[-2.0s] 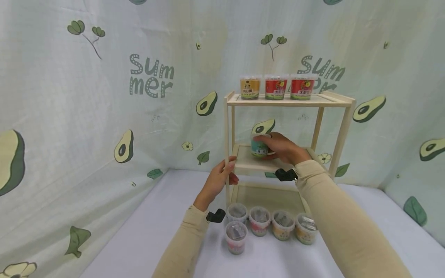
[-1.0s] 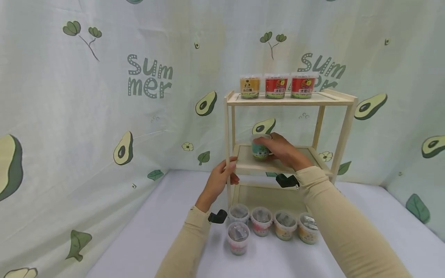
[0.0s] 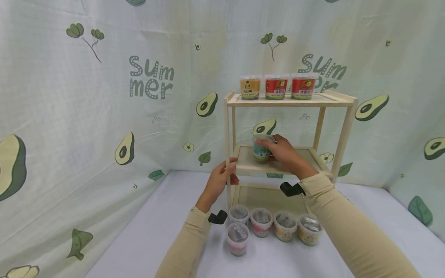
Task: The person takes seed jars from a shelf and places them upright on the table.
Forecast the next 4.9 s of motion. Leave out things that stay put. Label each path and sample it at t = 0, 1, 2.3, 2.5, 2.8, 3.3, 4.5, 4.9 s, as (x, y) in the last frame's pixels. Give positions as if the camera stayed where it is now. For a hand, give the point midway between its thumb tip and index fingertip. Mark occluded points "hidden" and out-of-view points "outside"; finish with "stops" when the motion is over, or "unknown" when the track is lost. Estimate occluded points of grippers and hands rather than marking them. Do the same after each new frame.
seed jar with teal label: (263, 148) (267, 150) (277, 152) (279, 153) (280, 155) (285, 162) (276, 192) (273, 197)
right hand: (264, 139) (270, 139) (280, 142) (281, 144) (284, 146) (288, 155) (278, 186) (275, 192)

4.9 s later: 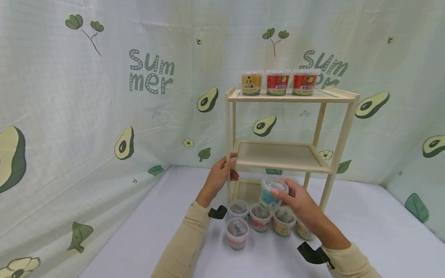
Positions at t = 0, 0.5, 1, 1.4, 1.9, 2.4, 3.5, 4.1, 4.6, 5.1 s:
seed jar with teal label: (273, 193) (269, 209) (265, 224) (263, 231) (264, 238) stops
right hand: (275, 188) (272, 204) (265, 222) (264, 227) (265, 233) (265, 234) (263, 239) (264, 239) stops

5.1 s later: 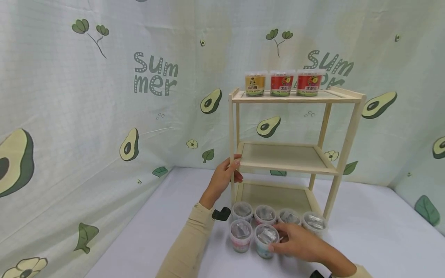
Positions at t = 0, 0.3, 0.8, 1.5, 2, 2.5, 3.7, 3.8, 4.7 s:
right hand: (271, 242) (271, 242) (276, 238) (283, 226) (287, 222) (291, 211) (324, 135) (326, 127) (338, 70)

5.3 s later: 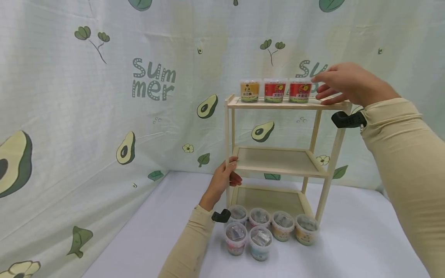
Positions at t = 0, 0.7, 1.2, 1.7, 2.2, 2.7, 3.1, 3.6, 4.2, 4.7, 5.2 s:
seed jar with red label: (300, 90) (300, 90) (300, 91) (300, 91) (304, 90) (312, 86) (314, 83) (316, 84) (321, 89) (326, 106) (320, 132)
right hand: (318, 78) (305, 80) (304, 82) (302, 85) (305, 83) (311, 78) (312, 75) (313, 74) (321, 80) (331, 92) (324, 119)

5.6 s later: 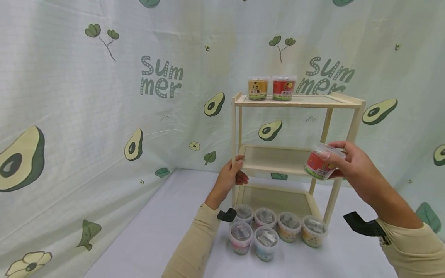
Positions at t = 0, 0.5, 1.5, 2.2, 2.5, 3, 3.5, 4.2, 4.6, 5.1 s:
seed jar with red label: (323, 162) (315, 185) (310, 208) (301, 229) (299, 232) (300, 241) (298, 246) (295, 248) stops
right hand: (330, 152) (319, 174) (311, 199) (300, 222) (298, 225) (299, 235) (297, 241) (296, 246) stops

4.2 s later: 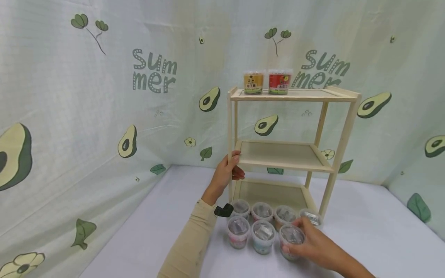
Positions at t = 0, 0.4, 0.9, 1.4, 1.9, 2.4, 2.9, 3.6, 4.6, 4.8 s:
right hand: (293, 240) (294, 238) (295, 239) (295, 239) (295, 237) (302, 228) (301, 214) (300, 204) (308, 184) (310, 180)

